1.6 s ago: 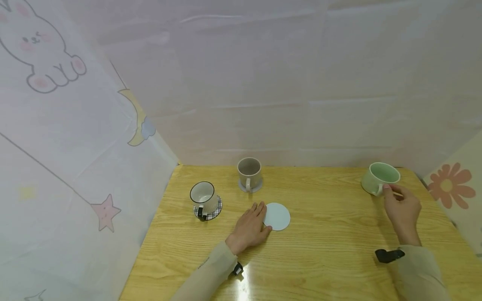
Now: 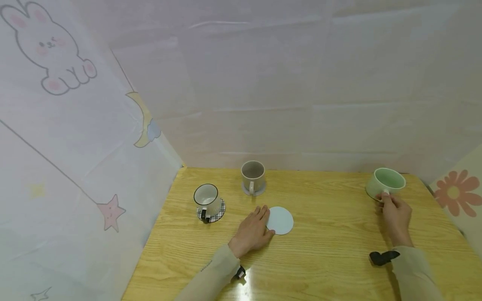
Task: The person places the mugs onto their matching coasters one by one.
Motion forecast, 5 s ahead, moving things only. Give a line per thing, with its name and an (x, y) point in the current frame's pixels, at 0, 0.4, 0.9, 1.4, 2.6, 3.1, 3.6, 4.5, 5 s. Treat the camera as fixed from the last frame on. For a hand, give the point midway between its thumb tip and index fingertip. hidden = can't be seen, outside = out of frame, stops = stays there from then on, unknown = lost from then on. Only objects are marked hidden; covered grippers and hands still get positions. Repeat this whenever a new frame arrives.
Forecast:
right hand: (387, 195) (387, 195) (387, 195) (388, 196) (385, 198) (385, 198) (382, 201) (393, 208) (393, 212)

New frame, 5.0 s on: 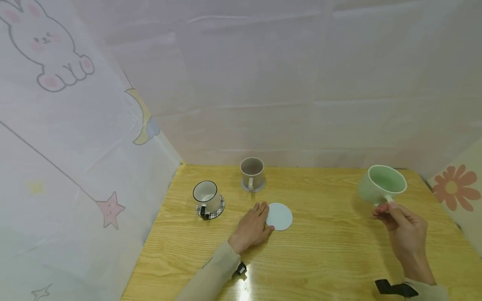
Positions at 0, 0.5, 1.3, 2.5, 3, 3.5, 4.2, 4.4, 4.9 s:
light green mug: (383, 185) (378, 188) (365, 195) (342, 195) (334, 198) (330, 199) (320, 203) (316, 204) (312, 205)
right hand: (391, 208) (383, 211) (369, 218) (348, 221) (338, 225) (334, 226) (324, 231) (321, 231) (317, 231)

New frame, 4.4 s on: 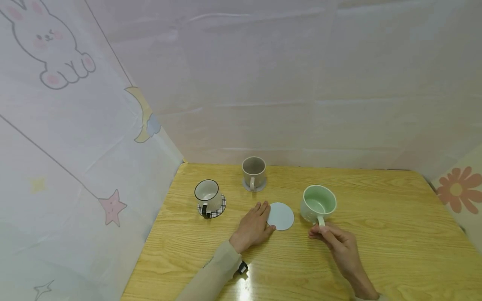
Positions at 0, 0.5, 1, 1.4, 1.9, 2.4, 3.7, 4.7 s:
light green mug: (318, 204) (314, 205) (312, 205) (306, 205) (297, 207) (291, 208) (283, 208) (282, 208)
right hand: (323, 232) (319, 232) (316, 232) (311, 232) (302, 234) (297, 234) (288, 232) (285, 231)

